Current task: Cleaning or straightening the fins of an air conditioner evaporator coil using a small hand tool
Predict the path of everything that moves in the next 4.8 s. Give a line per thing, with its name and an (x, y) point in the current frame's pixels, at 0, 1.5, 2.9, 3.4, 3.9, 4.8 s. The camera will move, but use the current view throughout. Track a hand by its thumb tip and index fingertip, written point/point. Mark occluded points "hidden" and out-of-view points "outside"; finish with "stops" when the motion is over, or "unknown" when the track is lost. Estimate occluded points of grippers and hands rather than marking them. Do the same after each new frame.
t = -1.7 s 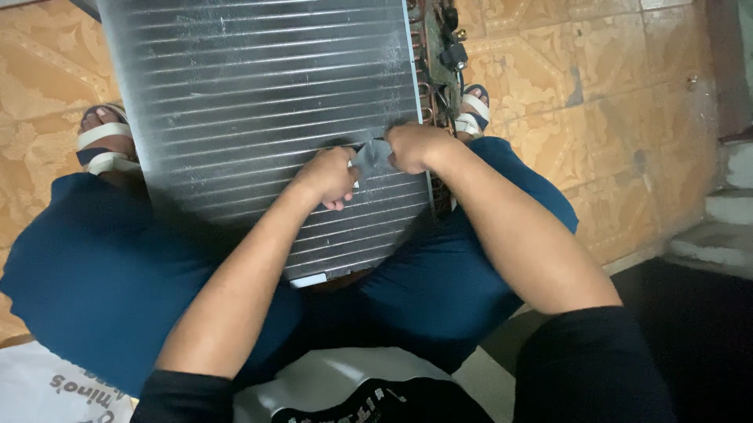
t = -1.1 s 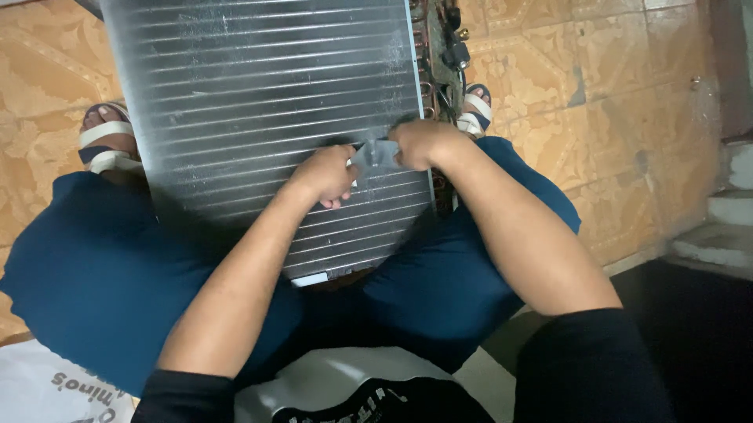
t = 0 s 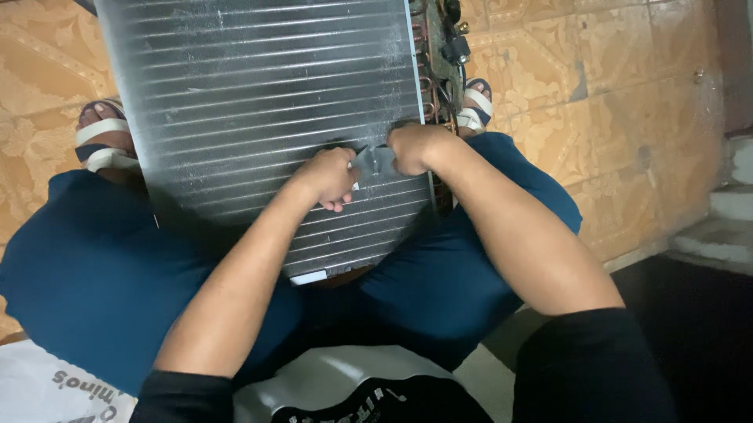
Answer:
small gray cloth-like strip: (374, 163) (371, 146) (377, 151) stops

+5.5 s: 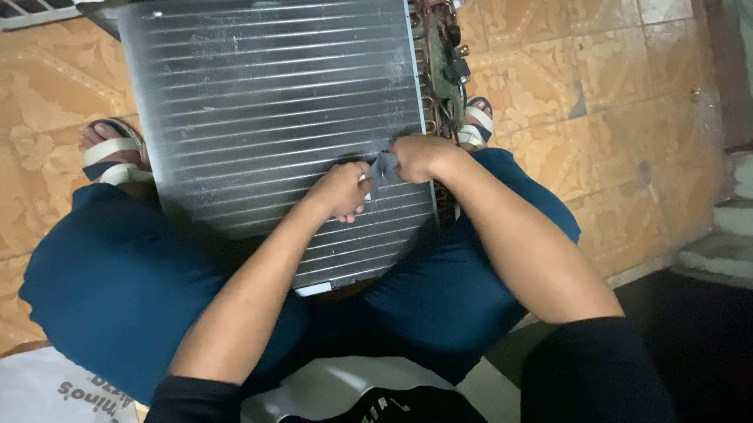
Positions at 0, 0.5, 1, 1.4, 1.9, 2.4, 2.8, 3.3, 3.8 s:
small gray cloth-like strip: (381, 168) (384, 162) (384, 155) stops
left hand: (367, 185)/(366, 178) (363, 179)/(360, 171) (366, 180)/(365, 173) (363, 175)/(362, 173) (363, 177)/(362, 171) (363, 175)/(362, 170) stops
right hand: (401, 173)/(407, 170) (409, 171)/(417, 165) (403, 156)/(411, 154) (408, 158)/(416, 161) (408, 158)/(415, 159) (402, 159)/(410, 159) (404, 162)/(411, 165) (400, 157)/(399, 146) (401, 158)/(411, 157)

